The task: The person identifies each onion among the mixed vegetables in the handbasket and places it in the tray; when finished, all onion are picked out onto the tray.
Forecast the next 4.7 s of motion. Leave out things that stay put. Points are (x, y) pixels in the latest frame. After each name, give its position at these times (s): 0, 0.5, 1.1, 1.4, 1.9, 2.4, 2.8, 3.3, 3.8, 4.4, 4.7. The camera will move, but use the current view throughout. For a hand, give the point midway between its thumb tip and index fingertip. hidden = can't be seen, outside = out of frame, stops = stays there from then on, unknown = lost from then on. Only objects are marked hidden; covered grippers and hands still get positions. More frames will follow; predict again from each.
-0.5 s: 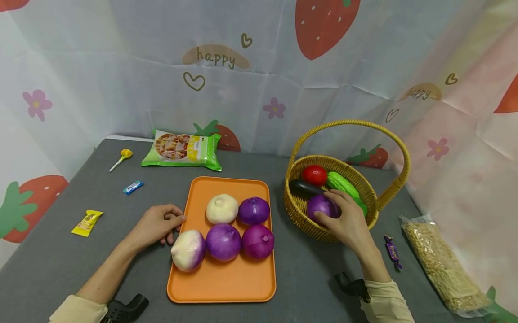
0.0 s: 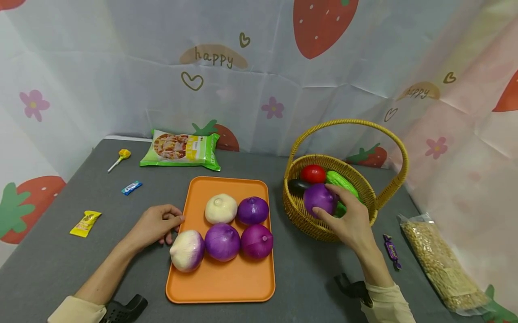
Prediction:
large purple onion: (320, 200) (288, 228) (270, 273) (268, 276) (262, 259) (258, 257) (257, 256) stops
magenta onion: (257, 241) (257, 241) (257, 241) (257, 241) (255, 228) (251, 223) (250, 218) stops
small dark purple onion: (253, 211) (253, 211) (253, 211) (253, 211) (253, 200) (252, 196) stops
right hand: (312, 196) (281, 228) (261, 272) (260, 274) (257, 256) (253, 256) (257, 253) stops

